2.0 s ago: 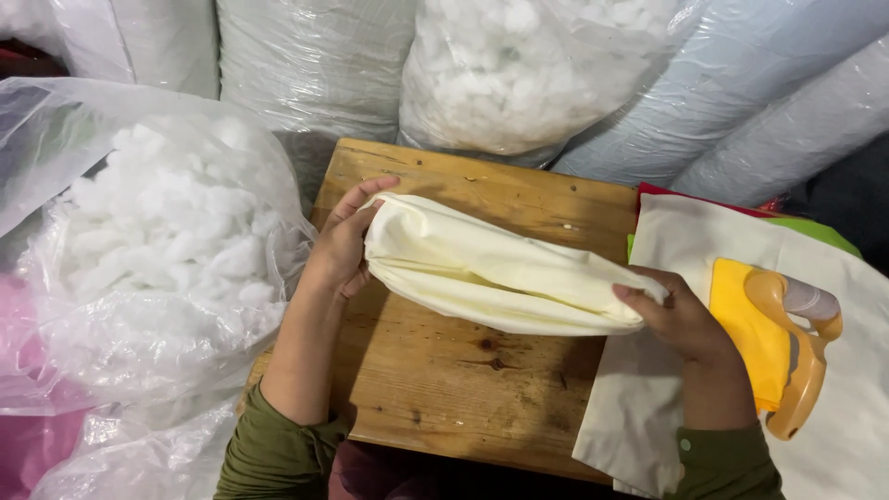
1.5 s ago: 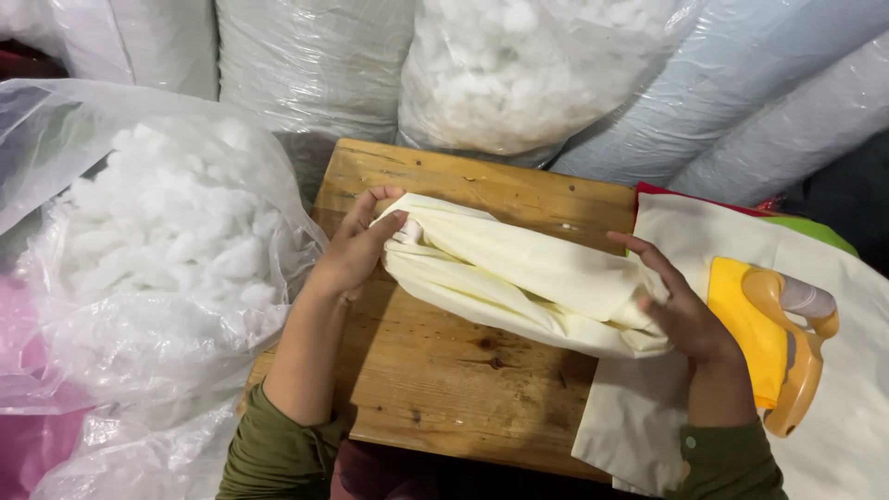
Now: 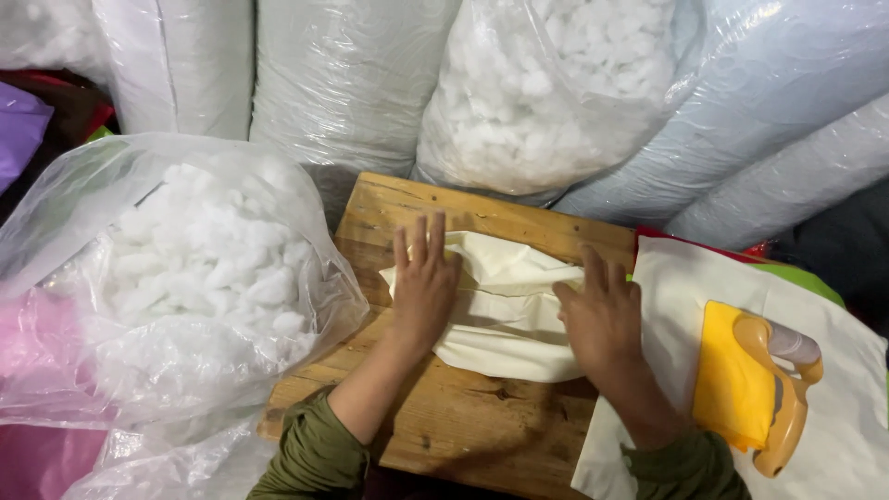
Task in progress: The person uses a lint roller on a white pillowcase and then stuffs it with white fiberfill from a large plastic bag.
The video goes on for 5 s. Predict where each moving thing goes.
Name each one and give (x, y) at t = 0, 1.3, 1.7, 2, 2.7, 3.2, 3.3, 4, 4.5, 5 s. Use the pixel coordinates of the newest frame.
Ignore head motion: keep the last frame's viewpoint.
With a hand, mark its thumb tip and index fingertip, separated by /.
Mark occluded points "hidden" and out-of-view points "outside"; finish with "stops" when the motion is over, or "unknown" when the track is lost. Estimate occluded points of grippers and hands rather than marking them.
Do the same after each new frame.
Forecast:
cream pillowcase: (506, 303) (497, 341) (497, 341) (497, 341) (497, 341) (497, 341) (497, 341) (497, 341) (508, 309) (513, 321)
handful of white fiberfill: hidden hidden (261, 291) (207, 308) (484, 293) (507, 284) (507, 288) (515, 293) (509, 297) (511, 309)
left hand: (453, 276)/(454, 269) (227, 352)/(200, 323) (245, 373)/(211, 338) (277, 371)/(148, 297) (497, 409)/(454, 261) (485, 290)/(483, 261) (482, 286)/(481, 251) (479, 314)/(485, 295) (474, 337)/(470, 261) (495, 298)/(512, 270)
right hand: (560, 320)/(560, 293) (297, 323)/(272, 311) (293, 339)/(253, 319) (250, 303)/(211, 292) (464, 308)/(483, 241) (548, 311)/(542, 279) (544, 324)/(537, 270) (539, 325)/(528, 294) (541, 321)/(542, 313) (525, 314)/(511, 295)

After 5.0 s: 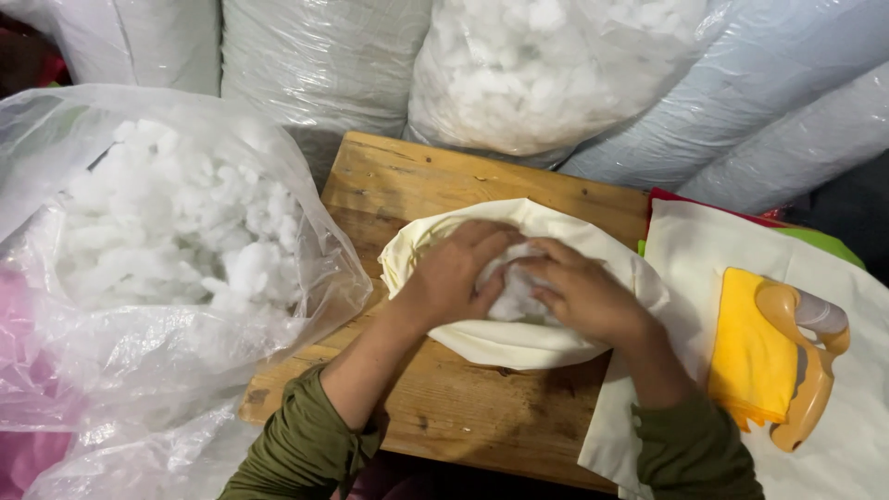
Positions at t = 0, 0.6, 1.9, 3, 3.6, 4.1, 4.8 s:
cream pillowcase: (521, 299) (519, 286) (538, 293) (517, 291) (525, 314) stops
handful of white fiberfill: hidden hidden hidden hidden (214, 327) (230, 334) (466, 266)
left hand: (500, 272)/(518, 241) (468, 286)/(475, 233) (518, 326)/(523, 328) (481, 287)/(488, 276) (243, 363)/(186, 321) (235, 417)/(228, 398) (498, 408)/(413, 253)
right hand: (532, 289)/(516, 268) (562, 284)/(555, 255) (515, 307)/(514, 289) (535, 293)/(519, 274) (248, 318)/(213, 289) (253, 343)/(258, 331) (483, 282)/(485, 249)

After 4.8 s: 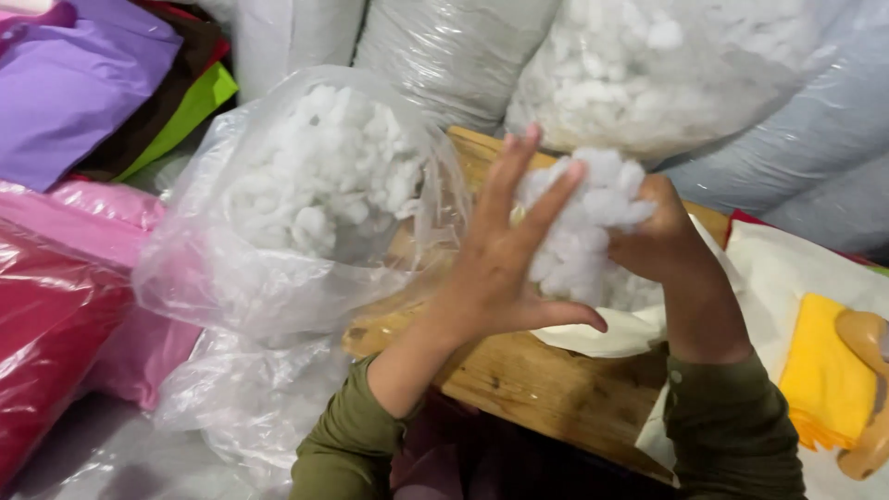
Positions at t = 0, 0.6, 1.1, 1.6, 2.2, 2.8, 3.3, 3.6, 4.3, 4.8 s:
cream pillowcase: (618, 319) (618, 319) (618, 319) (618, 319) (618, 319) (618, 319) (621, 272) (627, 268) (657, 244) (668, 259)
handful of white fiberfill: (583, 222) (605, 232) (594, 242) (606, 231) (608, 238) (632, 242) (626, 253) (610, 254) (654, 245) (654, 245)
left hand: (611, 330)/(584, 174) (587, 242)/(585, 222) (552, 253)/(559, 204) (573, 220)/(571, 190) (570, 253)/(588, 196) (588, 234)/(601, 224) (583, 274)/(589, 241) (591, 233)/(592, 224) (547, 182)/(544, 157) (527, 191)/(548, 191)
right hand: (578, 254)/(583, 226) (647, 248)/(646, 216) (628, 256)/(618, 236) (642, 236)/(636, 231) (631, 245)/(620, 225) (665, 239)/(653, 232) (657, 282)/(652, 248) (609, 285)/(602, 243) (769, 271)/(779, 277) (782, 276)/(789, 278)

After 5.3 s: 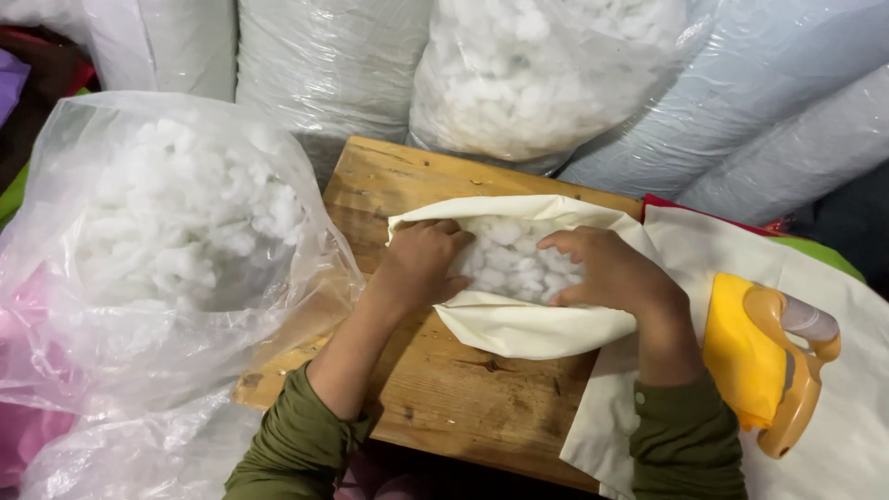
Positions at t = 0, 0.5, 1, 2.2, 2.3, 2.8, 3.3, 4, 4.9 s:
handful of white fiberfill: hidden hidden (161, 270) (193, 239) (221, 218) (558, 202) (545, 254) (517, 238) (520, 243)
left hand: (464, 283)/(467, 249) (487, 275)/(486, 254) (262, 368)/(243, 327) (133, 240)/(134, 224) (157, 273)/(161, 228) (435, 347)/(385, 214) (530, 259)/(552, 226) (489, 221)/(501, 211) (471, 230)/(469, 202)
right hand: (551, 296)/(538, 251) (525, 267)/(511, 240) (217, 255)/(181, 228) (198, 253)/(195, 224) (235, 237)/(241, 199) (604, 223)/(610, 211) (549, 259)/(533, 223) (536, 270)/(538, 227) (583, 233)/(565, 227)

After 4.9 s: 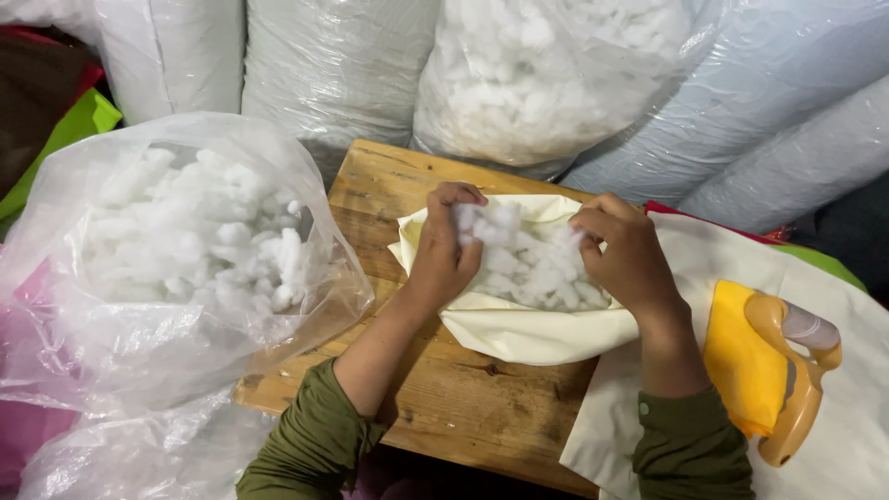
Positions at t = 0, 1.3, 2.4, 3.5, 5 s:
handful of white fiberfill: (521, 247) (517, 248) (522, 273) (524, 268) (549, 269)
left hand: (473, 234)/(472, 206) (471, 226)/(486, 213) (482, 267)/(492, 244) (503, 309)/(516, 270) (445, 222)/(457, 223)
right hand: (584, 239)/(566, 233) (586, 254)/(575, 240) (557, 264)/(553, 263) (547, 288)/(538, 269) (493, 303)/(485, 300)

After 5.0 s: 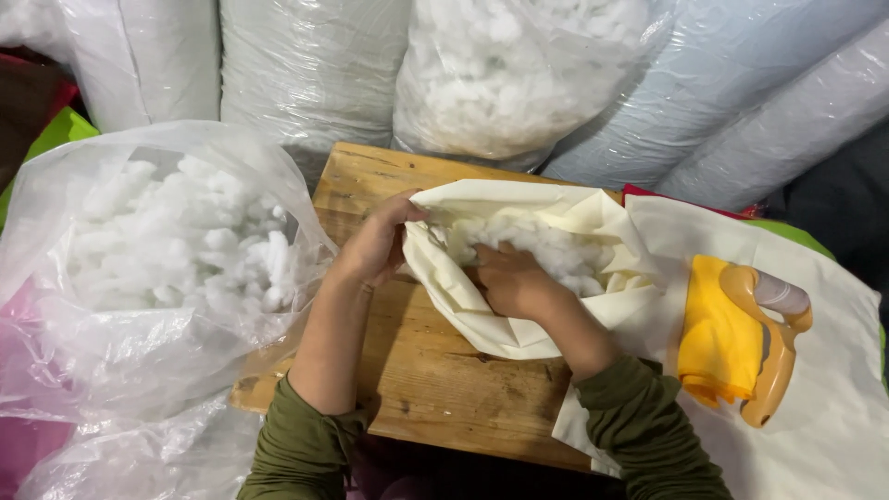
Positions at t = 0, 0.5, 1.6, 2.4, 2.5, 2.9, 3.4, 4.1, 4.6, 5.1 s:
cream pillowcase: (528, 271) (524, 273) (533, 231) (521, 284) (521, 286) (506, 300) (512, 289) (518, 291) (521, 293) (503, 298)
handful of white fiberfill: (535, 253) (497, 264) (512, 221) hidden hidden hidden (521, 288) (512, 287) (521, 293) (512, 290)
left hand: (432, 212)/(444, 213) (452, 225)/(446, 203) (412, 201)/(412, 170) (377, 216)/(386, 234) (378, 214)/(389, 228) (479, 294)/(479, 296) (486, 270)/(488, 267) (418, 249)/(438, 223) (479, 306)/(502, 248) (491, 276)/(489, 238)
right hand: (483, 291)/(475, 289) (509, 284)/(500, 258) (667, 269)/(677, 239) (668, 263)/(660, 253) (674, 246)/(670, 235) (537, 310)/(519, 313) (530, 317)/(518, 269) (540, 331)/(521, 258) (535, 297)/(520, 249) (548, 264)/(545, 234)

